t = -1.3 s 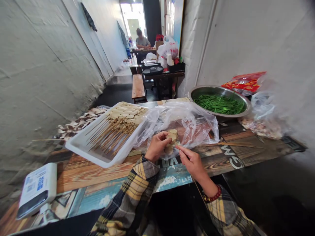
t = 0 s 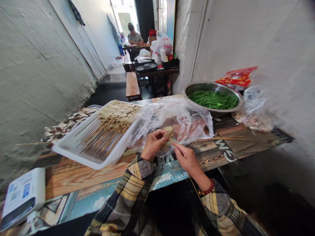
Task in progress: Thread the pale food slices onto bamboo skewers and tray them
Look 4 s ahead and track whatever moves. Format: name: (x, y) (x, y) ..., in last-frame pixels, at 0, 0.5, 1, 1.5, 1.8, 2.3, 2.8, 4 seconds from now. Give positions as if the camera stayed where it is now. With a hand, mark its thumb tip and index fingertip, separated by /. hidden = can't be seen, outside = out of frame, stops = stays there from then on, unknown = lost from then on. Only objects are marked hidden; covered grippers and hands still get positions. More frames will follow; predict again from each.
bamboo skewer: (187, 168) (186, 166) (185, 167) (184, 167) (184, 167) (184, 166) (183, 165) (178, 170)
right hand: (176, 149)/(169, 143) (176, 149)/(171, 143) (176, 150)/(170, 146) (176, 150)/(171, 146) (176, 150)/(171, 146) (175, 148)/(170, 144) (174, 149)/(170, 143) (169, 147)/(168, 150)

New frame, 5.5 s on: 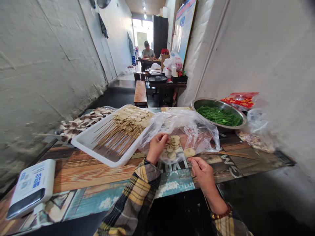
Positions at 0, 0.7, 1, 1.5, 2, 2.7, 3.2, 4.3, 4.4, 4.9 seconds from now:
pale food slice: (190, 153) (189, 151) (188, 153) (182, 158) (182, 156) (182, 156) (182, 156) stops
left hand: (168, 135)/(169, 136) (174, 142)/(175, 142) (177, 139)/(173, 139) (173, 141)/(171, 141) (175, 142)/(173, 140) (177, 143)/(175, 142) (177, 142)/(174, 141) (175, 144)/(174, 141) stops
right hand: (192, 160)/(188, 160) (192, 159)/(187, 160) (191, 161)/(186, 163) (187, 165)/(182, 166) (186, 164)/(182, 164) (186, 163)/(182, 165) (186, 164)/(182, 165) (186, 165)/(182, 165) stops

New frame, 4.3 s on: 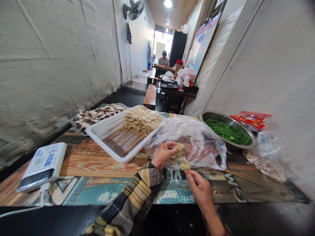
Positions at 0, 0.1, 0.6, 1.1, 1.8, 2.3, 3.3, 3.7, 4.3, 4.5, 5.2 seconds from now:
bamboo skewer: (195, 188) (195, 188) (197, 188) (197, 186) (192, 185) (190, 186) (187, 182) (189, 180) (191, 184) (191, 185) (201, 187)
pale food slice: (186, 166) (185, 166) (187, 167) (186, 165) (184, 162) (180, 160) (180, 155) (181, 155) (184, 160) (185, 161) (196, 164)
pale food slice: (180, 147) (180, 147) (180, 148) (180, 147) (180, 147) (179, 146) (179, 147) (180, 147) (183, 153) (184, 154) (195, 158)
left hand: (181, 150)/(180, 147) (181, 150)/(180, 148) (181, 150)/(179, 150) (181, 150)/(180, 150) (181, 148)/(180, 147) (179, 144)/(182, 148) (181, 145)/(184, 152) (183, 147)/(184, 154) (188, 153)/(184, 159) (188, 154)/(185, 160) (173, 144)/(175, 145)
right hand: (188, 174)/(184, 174) (189, 175)/(184, 174) (190, 175)/(186, 173) (191, 172)/(186, 172) (187, 171)/(183, 172) (183, 170)/(179, 173) (181, 164)/(178, 167) (183, 163)/(179, 165) (186, 167)/(182, 170) (187, 167)/(183, 170) (198, 170)/(194, 171)

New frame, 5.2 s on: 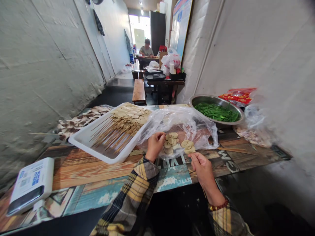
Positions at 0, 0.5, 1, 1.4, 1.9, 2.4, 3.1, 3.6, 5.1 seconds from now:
bamboo skewer: (196, 169) (196, 169) (197, 169) (194, 168) (195, 162) (189, 150) (189, 151) (186, 148) (188, 176)
pale food slice: (190, 150) (188, 149) (188, 149) (185, 151) (192, 144) (190, 135) (190, 134) (183, 134) (177, 155)
pale food slice: (187, 144) (186, 144) (186, 144) (182, 147) (191, 140) (191, 131) (190, 129) (182, 129) (174, 150)
pale food slice: hidden (171, 134) (172, 134) (174, 134) (177, 139) (178, 141) (180, 143) (174, 143) (168, 135)
left hand: (165, 136)/(167, 136) (173, 144)/(172, 143) (170, 138)/(171, 141) (169, 133)/(166, 135) (176, 139)/(174, 137) (175, 139)/(175, 139) (170, 139)/(173, 137) (174, 140)/(171, 142) (168, 136)/(167, 135)
right hand: (191, 155)/(188, 157) (190, 154)/(187, 157) (191, 154)/(187, 157) (189, 157)/(185, 161) (192, 151)/(188, 151) (186, 141)/(186, 142) (186, 141)/(188, 142) (182, 140)/(182, 142) (179, 162)/(177, 165)

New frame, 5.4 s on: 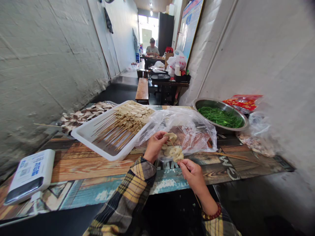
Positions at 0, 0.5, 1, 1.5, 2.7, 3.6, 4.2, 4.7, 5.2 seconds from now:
bamboo skewer: (188, 178) (188, 176) (189, 177) (188, 177) (186, 173) (183, 173) (183, 174) (184, 173) (186, 171)
pale food slice: (178, 156) (178, 156) (179, 157) (178, 157) (178, 155) (174, 151) (175, 151) (176, 151) (181, 149)
pale food slice: (176, 151) (176, 151) (176, 151) (176, 152) (175, 150) (172, 146) (174, 146) (175, 145) (179, 144)
pale food slice: (171, 136) (171, 136) (171, 137) (171, 139) (173, 139) (170, 139) (171, 139) (171, 140) (178, 139)
left hand: (170, 137)/(169, 136) (173, 139)/(172, 138) (171, 138)/(170, 136) (170, 137)/(169, 138) (172, 140)/(170, 140) (171, 135)/(173, 139) (173, 138)/(174, 143) (175, 139)/(175, 145) (182, 151)/(182, 143)

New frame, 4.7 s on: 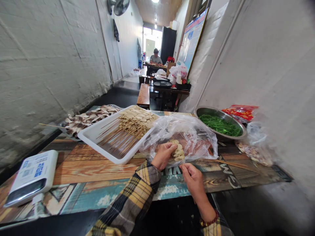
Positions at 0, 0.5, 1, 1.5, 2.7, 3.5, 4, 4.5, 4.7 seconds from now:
bamboo skewer: (187, 179) (189, 177) (195, 176) (195, 175) (192, 179) (191, 177) stops
pale food slice: (180, 157) (184, 155) (192, 154) (190, 153) (182, 160) stops
pale food slice: (178, 151) (183, 149) (191, 150) (189, 149) (179, 156) stops
pale food slice: (176, 145) (182, 145) (191, 144) (188, 144) (177, 152) stops
left hand: (179, 144)/(179, 150) (186, 156)/(186, 149) (169, 143)/(171, 143) (170, 147)/(171, 146) (171, 139)/(169, 137) (170, 139)/(169, 137) (173, 140)/(171, 140) (170, 139)/(168, 139) (170, 140)/(168, 140)
right hand: (183, 166)/(179, 170) (185, 164)/(182, 167) (194, 164)/(190, 165) (192, 163)/(187, 166) (186, 170)/(183, 174) stops

